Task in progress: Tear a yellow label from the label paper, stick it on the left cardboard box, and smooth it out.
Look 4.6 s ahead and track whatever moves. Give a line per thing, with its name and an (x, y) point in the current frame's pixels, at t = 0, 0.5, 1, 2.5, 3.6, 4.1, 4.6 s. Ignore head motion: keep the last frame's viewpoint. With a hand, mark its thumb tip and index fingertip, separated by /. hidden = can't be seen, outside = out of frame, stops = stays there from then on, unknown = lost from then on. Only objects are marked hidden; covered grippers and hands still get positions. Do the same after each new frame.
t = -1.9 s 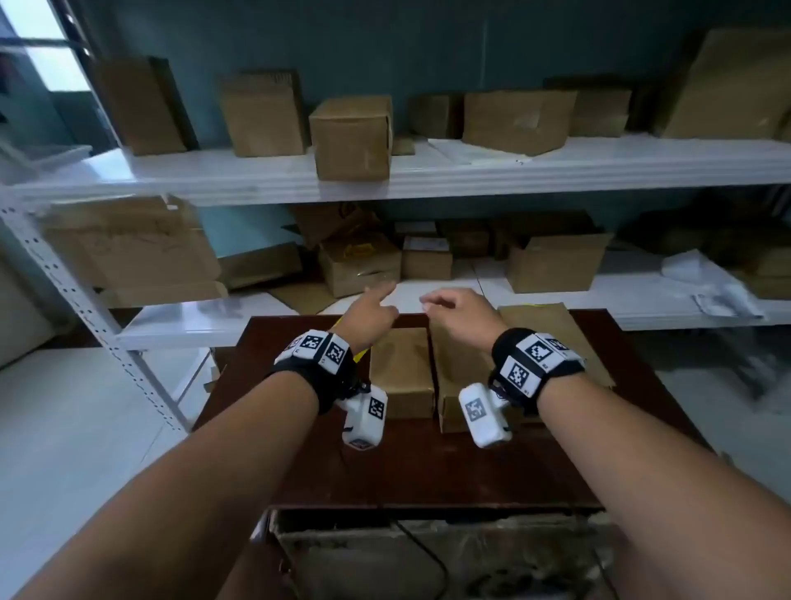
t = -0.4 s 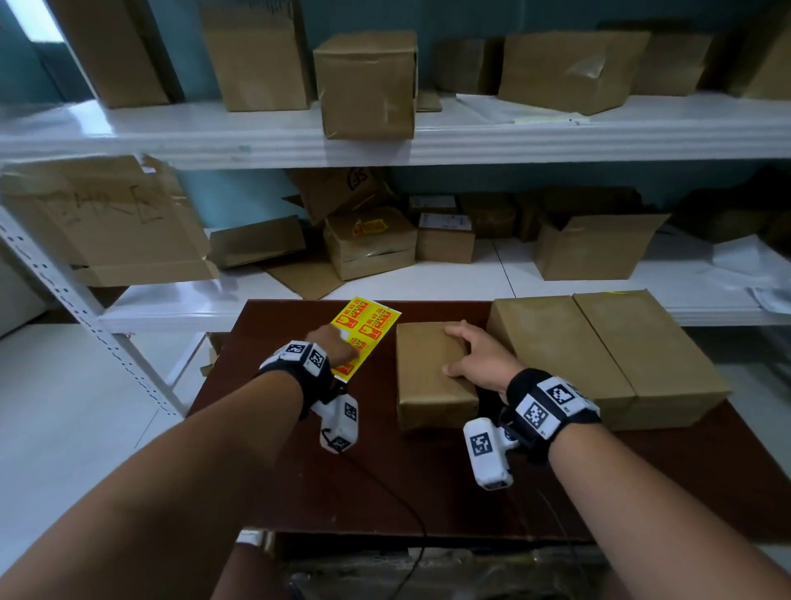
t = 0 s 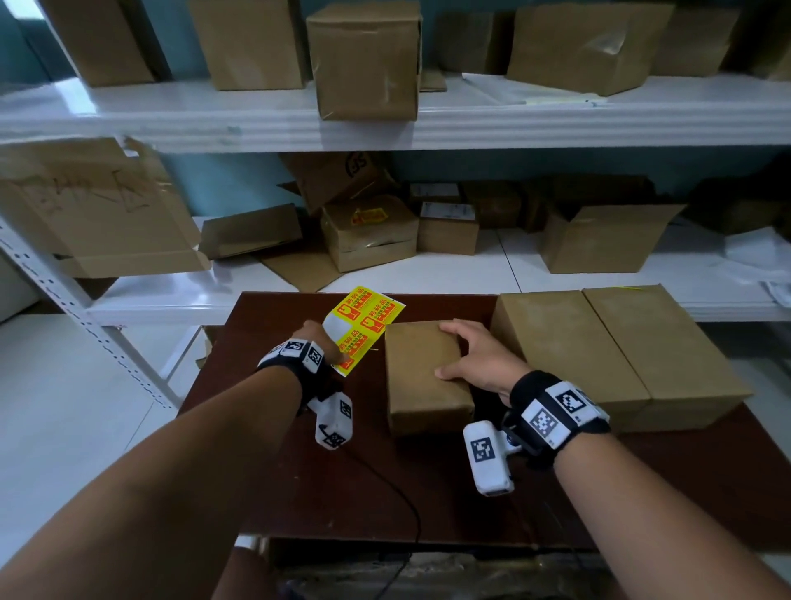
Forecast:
small brown cardboard box: (426, 375) (419, 403) stops
sheet of yellow labels: (361, 327) (359, 289) (421, 294) (422, 283) (392, 310) (383, 305) (378, 301)
single yellow fragile label: (352, 345) (363, 306) (404, 315) (393, 311) hidden hidden hidden
left hand: (347, 360)/(316, 341) (358, 310)/(347, 284) (396, 320)/(389, 284) (357, 308)/(365, 307) (396, 318)/(400, 319) (401, 318)/(403, 322) (401, 318)/(405, 326)
right hand: (438, 372)/(442, 327) (426, 394)/(434, 345) (465, 312)/(466, 307) (456, 305)/(475, 310) (407, 315)/(403, 308) (408, 317)/(403, 313) (409, 319)/(407, 318)

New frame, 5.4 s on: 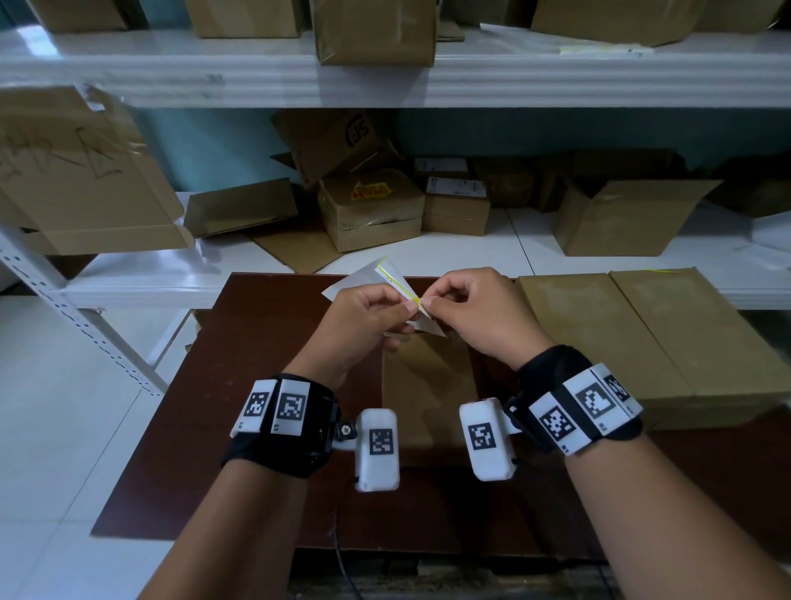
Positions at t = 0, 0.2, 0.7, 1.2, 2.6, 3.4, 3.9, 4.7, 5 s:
sheet of yellow labels: (381, 287) (380, 286) (382, 283) (400, 284) (389, 280) (396, 277) (406, 284) (398, 280) (402, 275)

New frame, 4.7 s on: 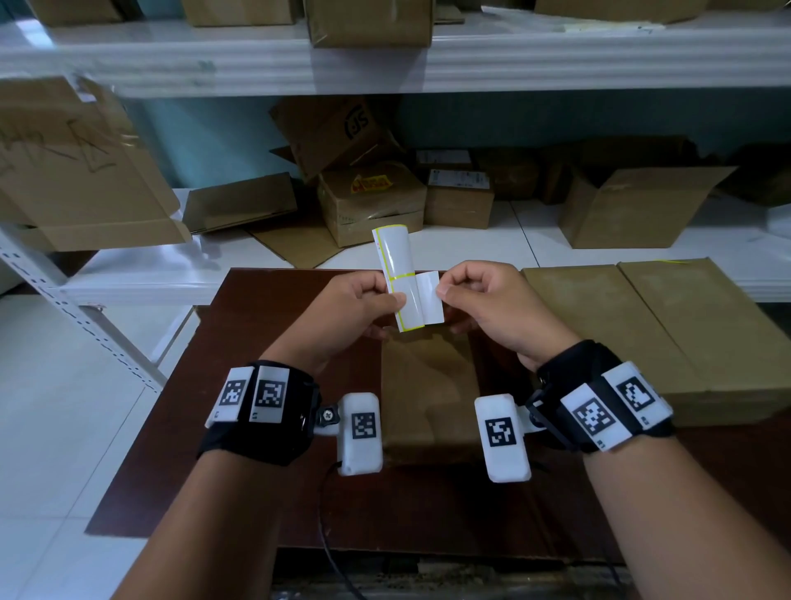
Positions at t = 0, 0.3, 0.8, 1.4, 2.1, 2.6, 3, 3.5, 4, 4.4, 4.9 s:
sheet of yellow labels: (397, 272) (400, 266) (392, 273) (402, 267) (388, 267) (388, 269) (387, 267) (385, 266) (384, 265) stops
left hand: (403, 297)/(404, 304) (420, 285)/(417, 299) (405, 299)/(419, 293) (412, 282)/(426, 283) (392, 285)/(406, 276) (407, 283)/(415, 287) (397, 282)/(408, 281) (395, 281)/(407, 275) (395, 285)/(406, 278) (387, 281)/(400, 272) (386, 281)/(397, 270)
right hand: (440, 288)/(437, 295) (427, 292)/(425, 300) (436, 290)/(434, 297) (433, 288)/(432, 296) (444, 280)/(442, 289) (439, 282)/(435, 291) (443, 285)/(436, 297) (451, 282)/(443, 293) (450, 283)/(443, 294) (460, 285)/(445, 288) (466, 279)/(449, 281)

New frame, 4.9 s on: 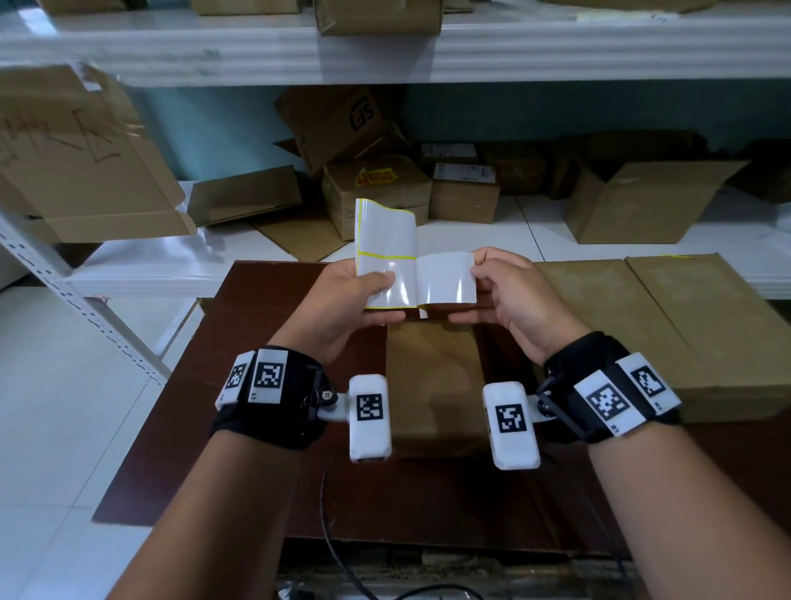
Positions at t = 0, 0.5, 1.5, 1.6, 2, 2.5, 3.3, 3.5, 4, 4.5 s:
sheet of yellow labels: (386, 254) (391, 255) (379, 255) (377, 255) (372, 254) (362, 258) (365, 308) (375, 315) stops
single yellow fragile label: (446, 278) (442, 282) (450, 278) (451, 278) (454, 274) (460, 271) (454, 276) (446, 275) (439, 262) (409, 252)
left hand: (392, 274)/(403, 263) (411, 267)/(418, 264) (387, 275)/(396, 260) (385, 273)/(394, 258) (378, 272)/(388, 258) (369, 274)/(374, 262) (320, 287)/(312, 286) (337, 258)/(343, 256) (441, 281)/(442, 280) (430, 276)/(413, 271)
right hand: (472, 272)/(456, 274) (464, 278)/(434, 276) (484, 273)/(457, 267) (486, 273)/(457, 267) (493, 268)/(466, 260) (496, 262)/(472, 256) (477, 268)/(469, 266) (473, 268)/(470, 269) (450, 269)/(445, 269) (446, 259)/(420, 270)

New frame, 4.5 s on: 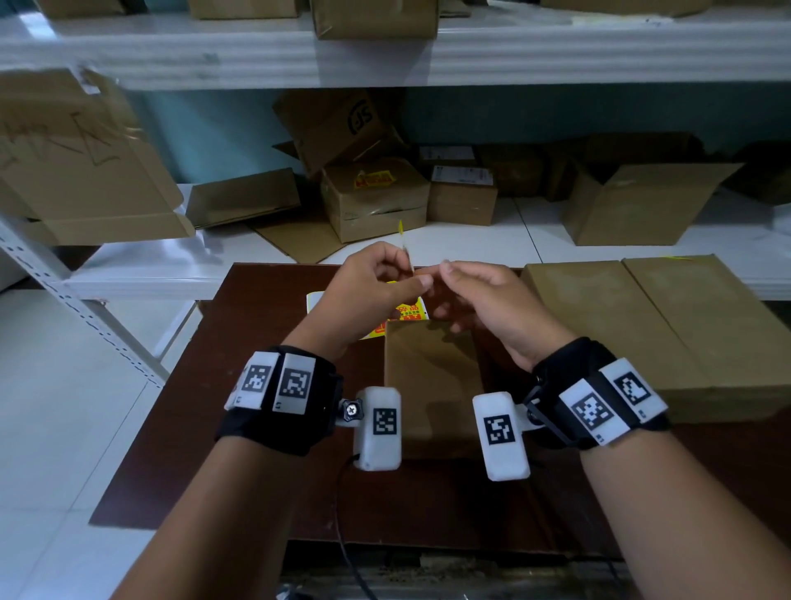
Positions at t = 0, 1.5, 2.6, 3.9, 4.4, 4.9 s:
single yellow fragile label: (407, 254) (427, 278) (429, 313) (429, 340) stops
left hand: (427, 278)/(411, 273) (400, 274)/(395, 289) (397, 310)/(394, 313) (399, 341)/(381, 332) stops
right hand: (443, 261)/(417, 271) (461, 278)/(465, 280) (461, 311)/(464, 321) (455, 337)/(472, 347) stops

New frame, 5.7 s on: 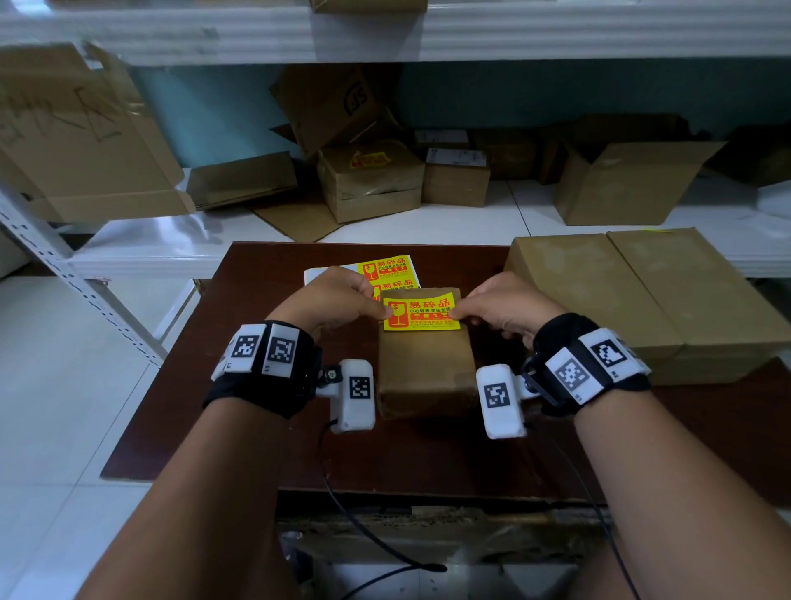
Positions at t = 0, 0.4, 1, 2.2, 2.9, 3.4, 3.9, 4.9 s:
small brown cardboard box: (426, 353) (426, 353) (426, 353) (429, 296) (429, 282) (428, 284) (433, 290) (419, 293)
single yellow fragile label: (421, 312) (420, 312) (420, 314) (426, 270) (428, 258) (425, 261) (434, 269) (415, 269)
left hand: (391, 313)/(369, 303) (393, 313)/(366, 306) (393, 315)/(372, 306) (399, 272)/(395, 257) (390, 253)/(395, 233) (395, 246)/(400, 238) (394, 247)/(389, 231) (412, 267)/(378, 244)
right hand: (445, 310)/(461, 318) (445, 311)/(461, 321) (444, 317)/(460, 317) (447, 265)/(451, 251) (440, 261)/(447, 239) (457, 255)/(460, 236) (444, 243)/(452, 252) (448, 286)/(453, 237)

